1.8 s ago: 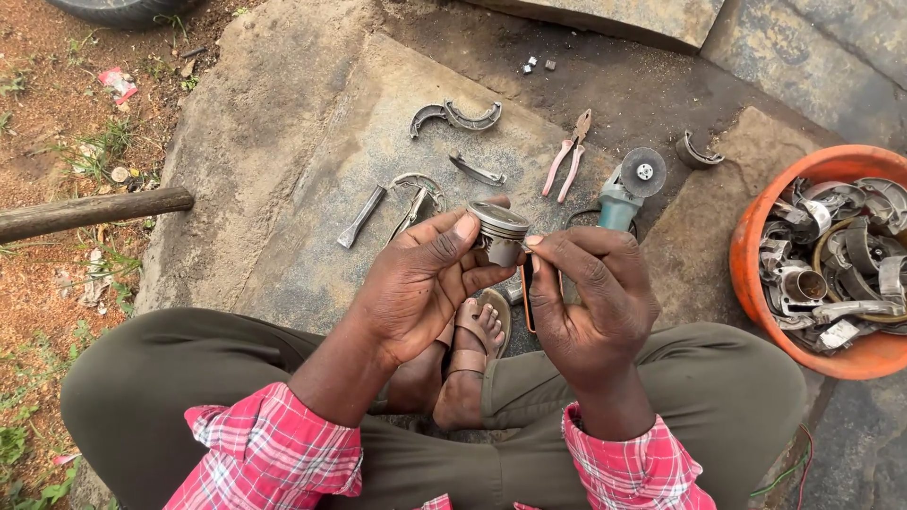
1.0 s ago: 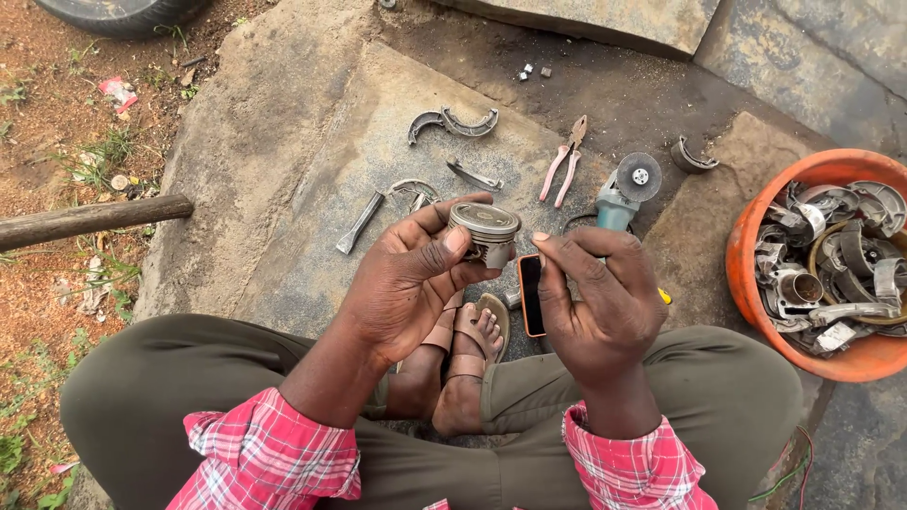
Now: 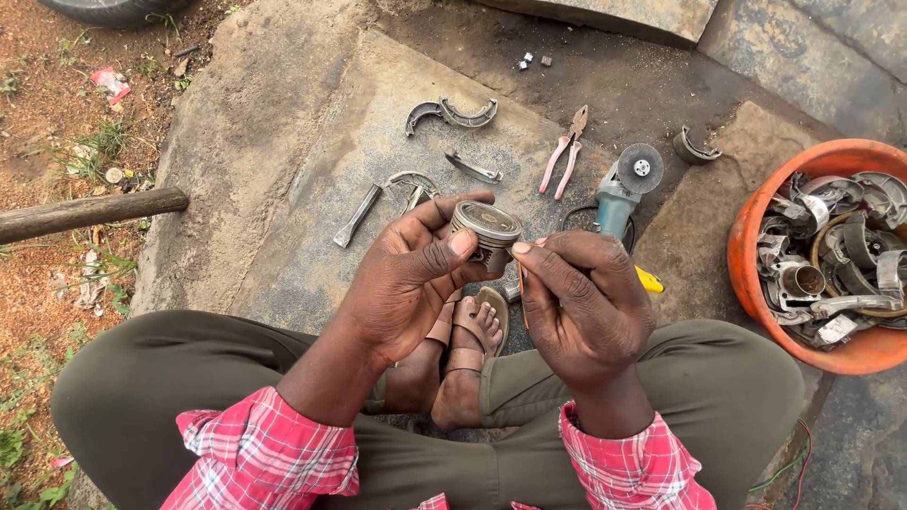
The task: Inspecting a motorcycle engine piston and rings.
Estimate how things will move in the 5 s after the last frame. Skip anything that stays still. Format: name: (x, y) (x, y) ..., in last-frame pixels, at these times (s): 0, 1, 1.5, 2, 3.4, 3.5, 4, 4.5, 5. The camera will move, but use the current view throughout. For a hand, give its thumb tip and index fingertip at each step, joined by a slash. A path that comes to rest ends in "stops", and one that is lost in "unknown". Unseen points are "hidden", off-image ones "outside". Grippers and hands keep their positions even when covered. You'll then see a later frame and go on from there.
left hand: (465, 233)/(487, 196) (468, 234)/(490, 198) (444, 212)/(494, 196) (454, 225)/(485, 193) (458, 225)/(511, 220) (449, 222)/(509, 220) (454, 227)/(510, 219) (444, 223)/(506, 219) (438, 219)/(476, 215)
right hand: (518, 260)/(525, 247) (520, 262)/(525, 249) (527, 255)/(529, 239) (518, 259)/(523, 244) (536, 250)/(544, 237) (535, 249)/(540, 236) (519, 255)/(525, 239) stops

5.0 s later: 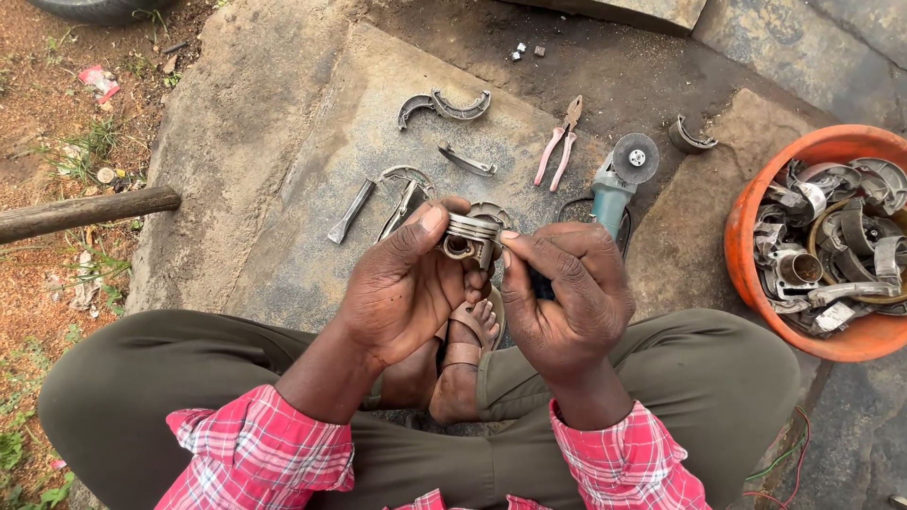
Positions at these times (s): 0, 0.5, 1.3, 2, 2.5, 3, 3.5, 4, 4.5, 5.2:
small metal engine piston with rings: (471, 238) (459, 233) (457, 225) (465, 214) (467, 215) (476, 223) (472, 229) (474, 234) (475, 230) (472, 225)
left hand: (427, 215)/(466, 209) (427, 247)/(451, 197) (426, 248)/(446, 184) (427, 225)/(461, 187) (443, 228)/(475, 209) (441, 220)/(471, 199) (434, 220)/(489, 218) (437, 226)/(496, 223) (458, 238)/(492, 200) (498, 263)/(483, 188)
right hand: (505, 248)/(510, 234) (489, 261)/(492, 243) (487, 266)/(493, 251) (504, 248)/(509, 234) (501, 251)/(506, 237) (501, 253)/(507, 237) (517, 241)/(524, 227) (518, 243)/(525, 225) (525, 238)/(534, 224) (511, 247)/(516, 230)

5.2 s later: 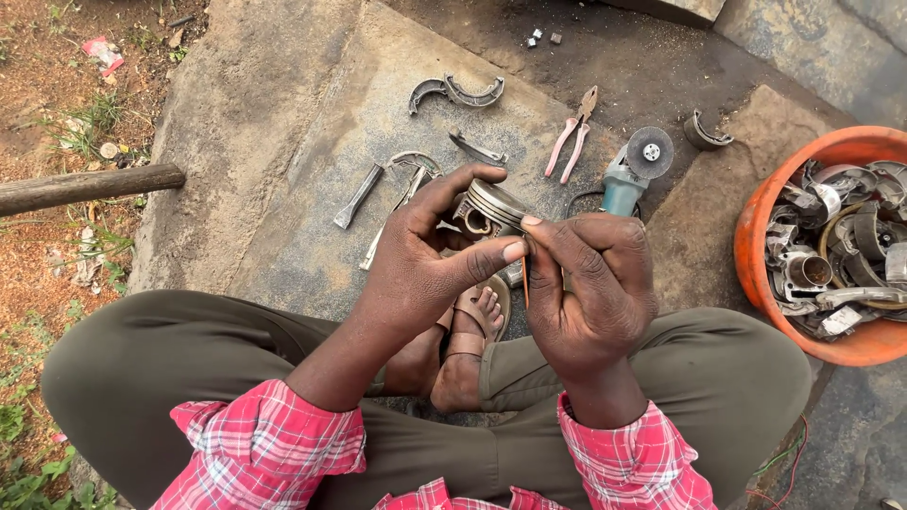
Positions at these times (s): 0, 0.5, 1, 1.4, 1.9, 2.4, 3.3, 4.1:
small metal engine piston with rings: (489, 213) (502, 220) (492, 220) (473, 200) (483, 209) (488, 208) (489, 210) hidden
left hand: (515, 253)/(501, 175) (521, 262)/(517, 181) (508, 248)/(503, 184) (489, 237)/(468, 151) (499, 245)/(485, 163) (486, 229)/(490, 160) (467, 219)/(478, 175) outside/(62, 197)
right hand: (529, 236)/(537, 219) (529, 234)/(539, 220) (524, 235)/(533, 219) (536, 229)/(547, 212) (525, 234)/(536, 217) (531, 234)/(541, 221) (523, 235)/(536, 225) (566, 191)/(571, 182)

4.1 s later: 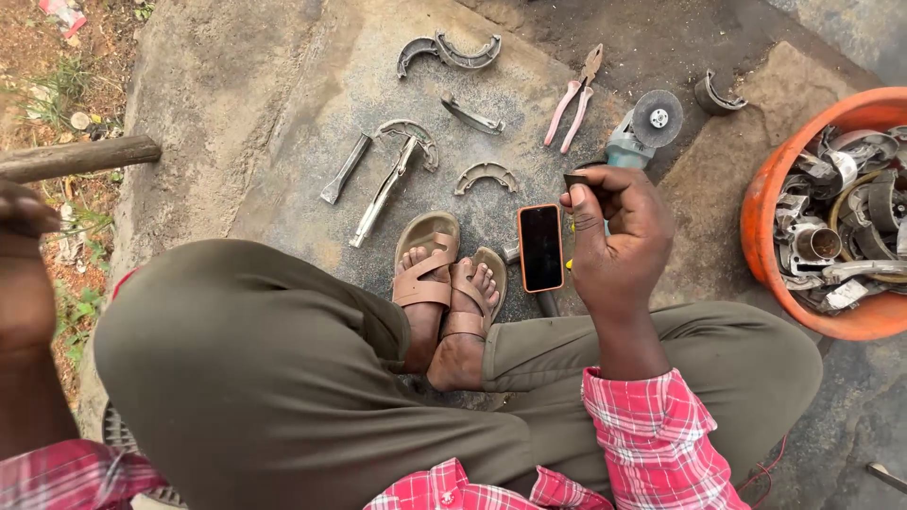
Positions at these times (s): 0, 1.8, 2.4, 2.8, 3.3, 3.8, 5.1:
small metal engine piston with rings: hidden hidden (100, 164) (413, 207) (405, 200) (415, 194) (424, 194)
small dark flat abrasive piece: (577, 180) (571, 154) (643, 129) hidden hidden hidden hidden
left hand: outside/(20, 198) outside/(81, 83) (9, 159)/(141, 142) (406, 236)/(387, 131) (376, 190)/(432, 170) (392, 185)/(448, 171) (406, 193)/(419, 147)
right hand: (577, 188)/(582, 178) (576, 163)/(577, 155) (645, 137)/(651, 124) (496, 211)/(506, 194) (429, 235)/(431, 216) (443, 221)/(443, 203) (453, 217)/(454, 209)

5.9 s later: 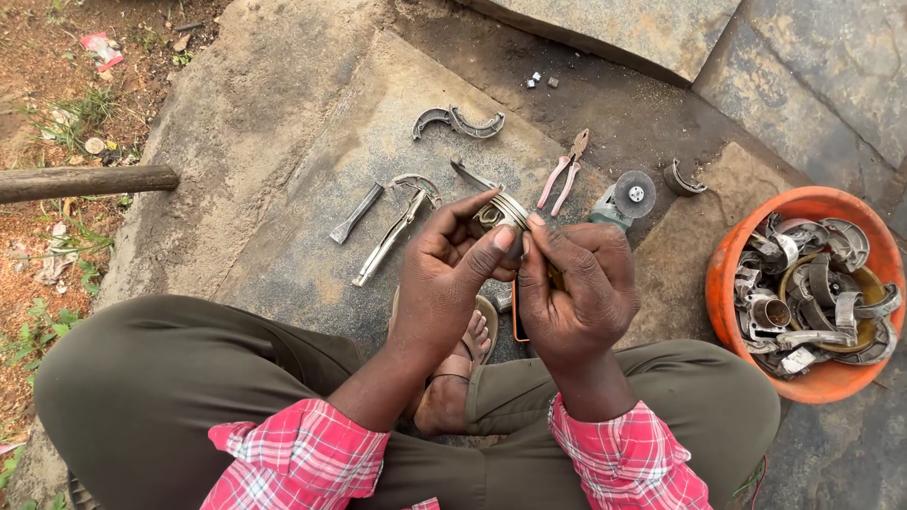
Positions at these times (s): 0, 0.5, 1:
small metal engine piston with rings: (502, 220) (488, 213) (474, 214)
left hand: (496, 230)/(493, 190) (488, 226)/(485, 196) (452, 210)/(473, 181)

